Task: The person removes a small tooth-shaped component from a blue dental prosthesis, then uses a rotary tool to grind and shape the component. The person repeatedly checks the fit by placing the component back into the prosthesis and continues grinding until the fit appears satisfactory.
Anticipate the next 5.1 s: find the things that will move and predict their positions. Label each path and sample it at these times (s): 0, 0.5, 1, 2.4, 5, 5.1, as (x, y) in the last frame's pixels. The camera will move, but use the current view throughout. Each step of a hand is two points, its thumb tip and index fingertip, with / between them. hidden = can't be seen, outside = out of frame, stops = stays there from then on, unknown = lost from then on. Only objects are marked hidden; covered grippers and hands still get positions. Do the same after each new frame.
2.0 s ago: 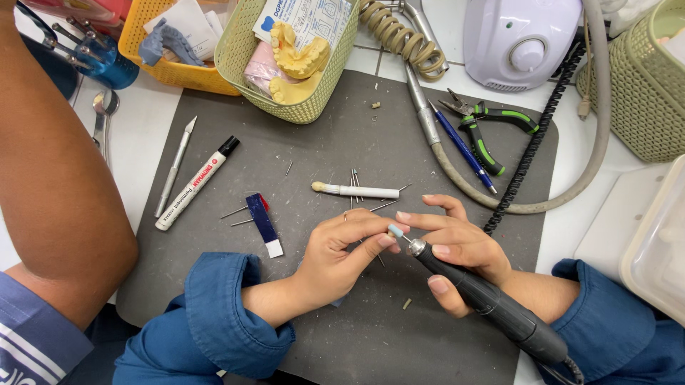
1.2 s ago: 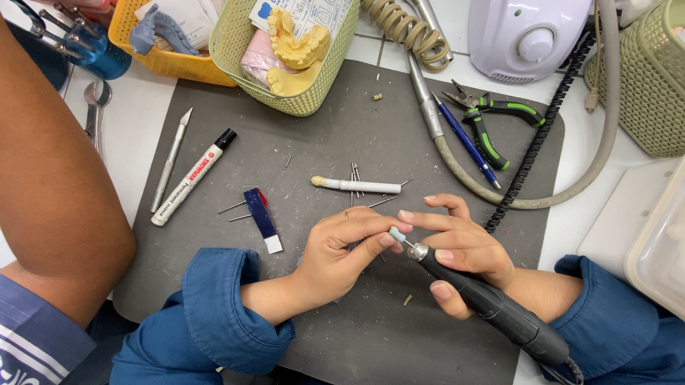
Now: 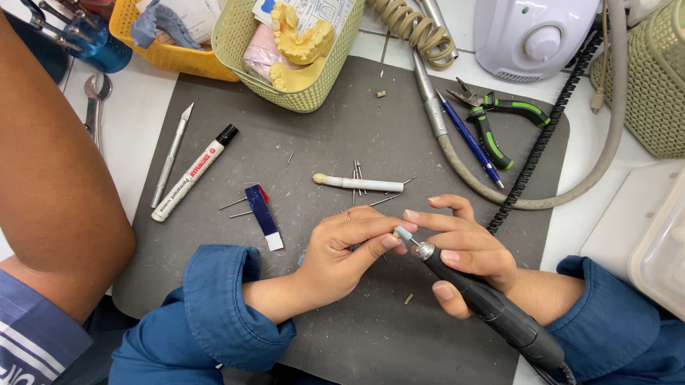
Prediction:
black rotary handpiece: (492, 306) (493, 306) (493, 307) (488, 307) (425, 266) (428, 261)
right hand: (436, 287)/(449, 257) (435, 284)/(449, 253) (436, 283)/(452, 252) (431, 284)/(445, 257) (391, 250)/(408, 229) (394, 244)/(410, 223)

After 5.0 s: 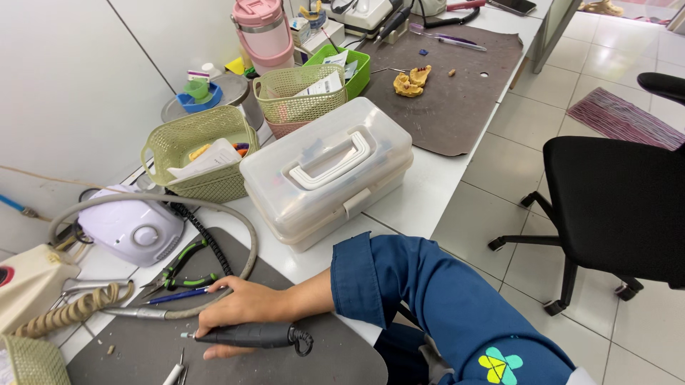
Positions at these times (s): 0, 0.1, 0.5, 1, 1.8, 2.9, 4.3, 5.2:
black rotary handpiece: (246, 336) (246, 333) (245, 302) (221, 330) (234, 331) (243, 335) (255, 351) (255, 351)
right hand: (212, 363)/(206, 341) (210, 358)/(203, 337) (215, 315)/(201, 296) (207, 303)/(198, 290) (221, 310)/(212, 296) (220, 302)/(217, 298) (222, 276)/(208, 287) outside

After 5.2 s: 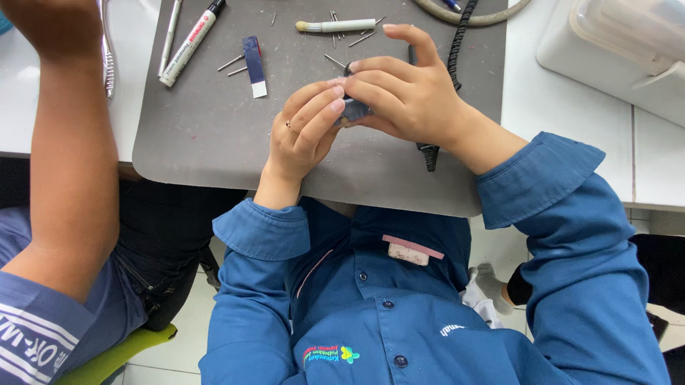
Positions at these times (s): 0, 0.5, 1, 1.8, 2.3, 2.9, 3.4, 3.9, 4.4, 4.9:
small tooth-shaped crown: (344, 121) (355, 115) (353, 110) (354, 97) (349, 41) (348, 60) (348, 76) (348, 82) (350, 73) (352, 65)
blue dental arch model with crown socket: (354, 109) (359, 102) (359, 97) (358, 87) (353, 34) (361, 40) (353, 66) (355, 68) (357, 70) (359, 71)
left hand: (350, 111)/(341, 101) (356, 107)/(352, 85) (360, 101)/(351, 81) (351, 94)/(346, 65) (344, 48)/outside (346, 55)/(337, 17) (353, 87)/(340, 42) (345, 86)/(340, 51) (344, 87)/(343, 62) (342, 86)/(344, 65)
right hand: (350, 117)/(349, 87) (364, 110)/(368, 86) (364, 101)/(366, 77) (362, 93)/(366, 66) (372, 44)/(382, 27) (373, 53)/(378, 31) (368, 79)/(369, 54) (365, 82)/(368, 57) (366, 82)/(364, 57) (370, 77)/(368, 59)

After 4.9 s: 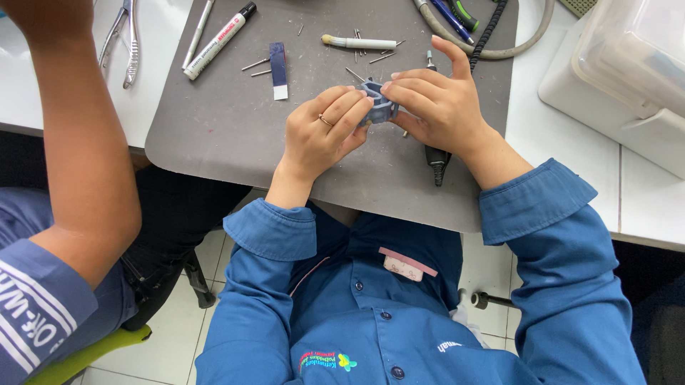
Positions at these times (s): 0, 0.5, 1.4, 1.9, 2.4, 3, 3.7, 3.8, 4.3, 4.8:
small tooth-shaped crown: (373, 98) (376, 90) (377, 98) (374, 102) (370, 107) (368, 109) (368, 94) (367, 92) (277, 82) (278, 81)
blue dental arch model with crown socket: (379, 105) (336, 101) (389, 115) (389, 122) (386, 120) (385, 120) (362, 104) (359, 103) (273, 96) outside
left hand: (361, 116)/(368, 99) (363, 101)/(364, 63) (376, 128)/(369, 80) (359, 118)/(372, 95) (361, 116)/(359, 77) (362, 116)/(361, 79) (367, 107)/(360, 76) (360, 103)/(352, 76) (289, 103)/(253, 53) (283, 81)/(268, 49)
right hand: (386, 110)/(388, 95) (391, 99)/(397, 84) (404, 92)/(399, 120) (396, 100)/(399, 122) (392, 111)/(392, 116) (391, 114)/(392, 119) (390, 100)/(393, 101) (388, 98)/(391, 99) (399, 81)/(401, 88) (437, 37)/(440, 53)

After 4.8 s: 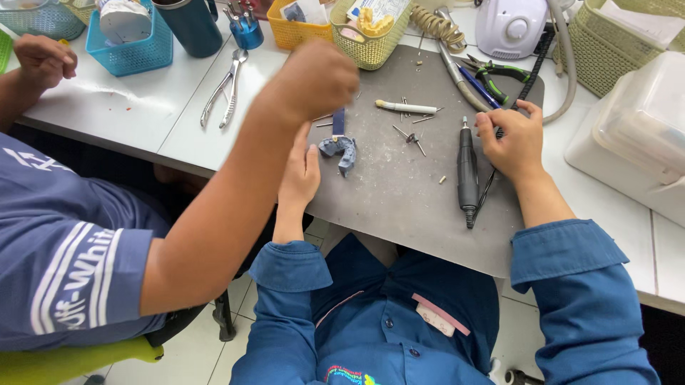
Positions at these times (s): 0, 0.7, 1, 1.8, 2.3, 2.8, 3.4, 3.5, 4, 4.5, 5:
left hand: (339, 139)/(331, 114) (307, 138)/(316, 118) (305, 149)/(316, 132) (309, 142)/(319, 128) (305, 136)/(315, 121) (302, 132)/(313, 117) (302, 128)/(312, 113) (300, 125)/(311, 110) (300, 117)/(309, 102) (304, 122)/(314, 108) (303, 129)/(315, 117)
right hand: (476, 112)/(478, 125) (525, 104)/(515, 118) (527, 112)/(519, 124) (528, 107)/(526, 121) (534, 93)/(522, 108) (528, 89)/(514, 105) (526, 88)/(514, 103) (524, 82)/(514, 96) (524, 75)/(516, 91) (526, 85)/(521, 100) (526, 90)/(518, 102)

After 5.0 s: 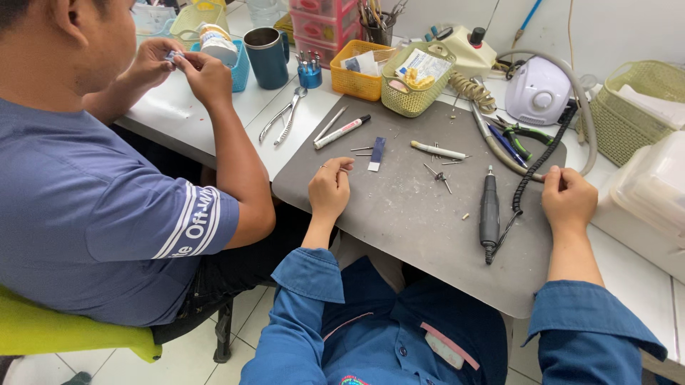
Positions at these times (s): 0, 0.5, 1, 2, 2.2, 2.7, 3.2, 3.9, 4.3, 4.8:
blue dental arch model with crown socket: (174, 58) (174, 58) (174, 58) (174, 58) (174, 58) (174, 58) (174, 58) (333, 169) (406, 220) (417, 211)
left hand: (339, 166)/(352, 157) (337, 169)/(351, 160) (336, 170)/(350, 161) (351, 175)/(361, 170) (382, 213)/(377, 212) (345, 168)/(357, 163) (399, 204)/(387, 175) (424, 228)/(420, 213) (416, 220)/(400, 195) (418, 225)/(403, 198)
right hand: (553, 161)/(545, 171) (552, 162)/(544, 174) (550, 165)/(543, 174) (549, 167)/(541, 176) (549, 167)/(542, 178) (550, 167)/(543, 177) (550, 173)/(542, 182) (551, 171)/(543, 179) (435, 219)/(442, 183) (443, 203)/(426, 181)

